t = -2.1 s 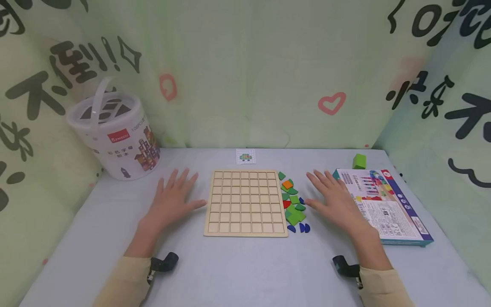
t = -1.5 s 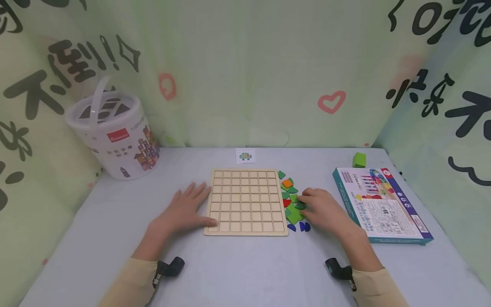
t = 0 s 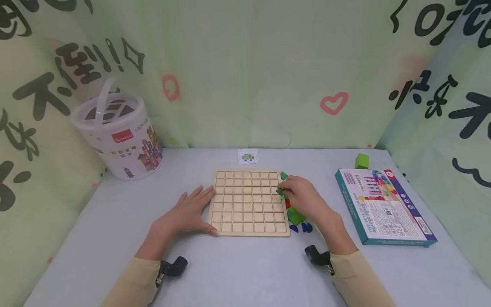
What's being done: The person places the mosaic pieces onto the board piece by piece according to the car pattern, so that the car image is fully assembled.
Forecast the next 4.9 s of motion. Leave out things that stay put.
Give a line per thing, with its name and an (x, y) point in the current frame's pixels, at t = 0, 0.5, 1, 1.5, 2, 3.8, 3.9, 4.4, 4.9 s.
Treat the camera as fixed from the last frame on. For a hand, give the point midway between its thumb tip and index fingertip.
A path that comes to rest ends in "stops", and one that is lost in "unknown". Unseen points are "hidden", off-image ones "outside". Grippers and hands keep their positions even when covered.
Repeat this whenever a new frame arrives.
dark green quarter-circle tile: (280, 192) (247, 187) (238, 191) stops
light green square tile: (288, 188) (288, 188) (288, 188) (288, 188) hidden (284, 186) (280, 185) (253, 188) (247, 190)
right hand: (285, 189) (253, 183) (244, 186) (246, 188) (269, 187) (289, 182) (284, 181) (258, 183) (253, 186)

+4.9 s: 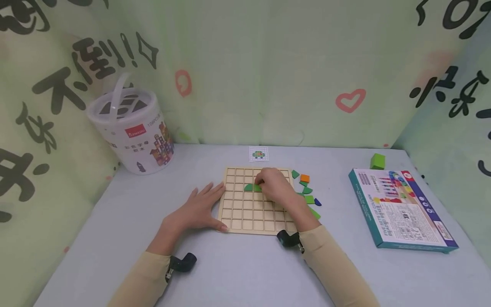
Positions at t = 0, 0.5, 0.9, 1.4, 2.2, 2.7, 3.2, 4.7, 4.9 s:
dark green quarter-circle tile: (295, 174) (295, 174) (295, 174) (295, 174) (296, 175) (283, 176) (270, 184) (267, 188) (267, 188)
right hand: (264, 184) (270, 188) (289, 180) (299, 174) (303, 174) (291, 175) (275, 181) (281, 185) (294, 186)

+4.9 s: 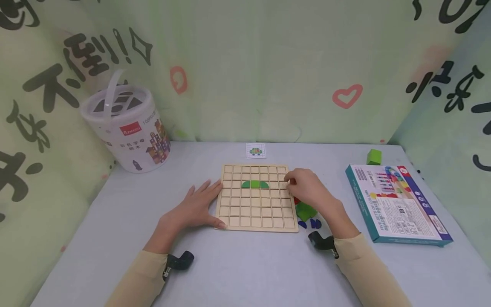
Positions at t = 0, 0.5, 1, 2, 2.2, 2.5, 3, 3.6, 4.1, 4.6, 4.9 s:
dark green quarter-circle tile: hidden (304, 187) (303, 185) (293, 185) (280, 187) (252, 188) (234, 191) stops
right hand: (291, 183) (307, 190) (308, 185) (296, 182) (284, 184) (260, 187) (241, 189) (245, 195) (288, 190) (313, 194) (313, 192)

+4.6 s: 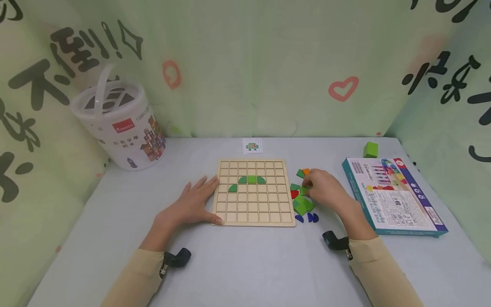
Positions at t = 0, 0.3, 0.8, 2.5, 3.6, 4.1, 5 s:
light green square tile: (304, 191) (305, 189) (267, 187) (242, 188) stops
orange square tile: (306, 171) (306, 171) (306, 171) hidden (266, 177) (252, 187) (252, 188)
right hand: (310, 189) (310, 186) (275, 184) (306, 169) (272, 174) (259, 183) (293, 187)

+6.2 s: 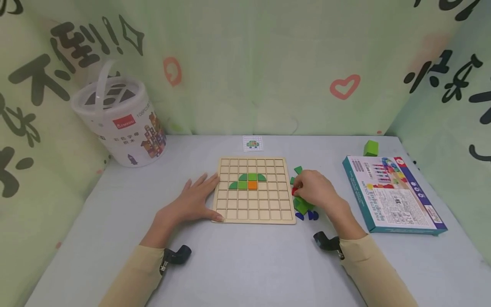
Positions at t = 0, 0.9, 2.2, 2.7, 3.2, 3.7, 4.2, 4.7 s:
red quarter-circle tile: (295, 191) (269, 182) (262, 185) stops
dark green quarter-circle tile: (292, 181) (292, 181) (292, 181) (292, 181) (295, 181) (285, 182) (275, 184) (271, 185)
right hand: (299, 191) (275, 178) (299, 180) (304, 193) (298, 183) (299, 181) (282, 181) (276, 184)

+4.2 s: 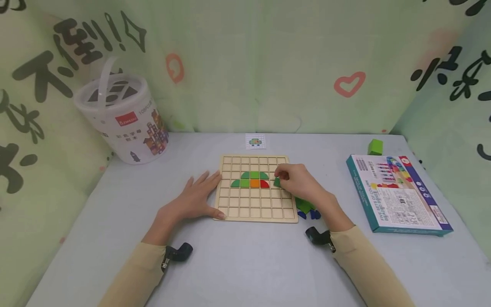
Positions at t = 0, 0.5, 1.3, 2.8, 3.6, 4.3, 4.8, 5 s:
dark green quarter-circle tile: (301, 168) (301, 168) (302, 174) (237, 190) stops
right hand: (285, 179) (278, 182) (308, 171) (246, 189) (246, 189) (293, 187) (308, 197) (309, 196)

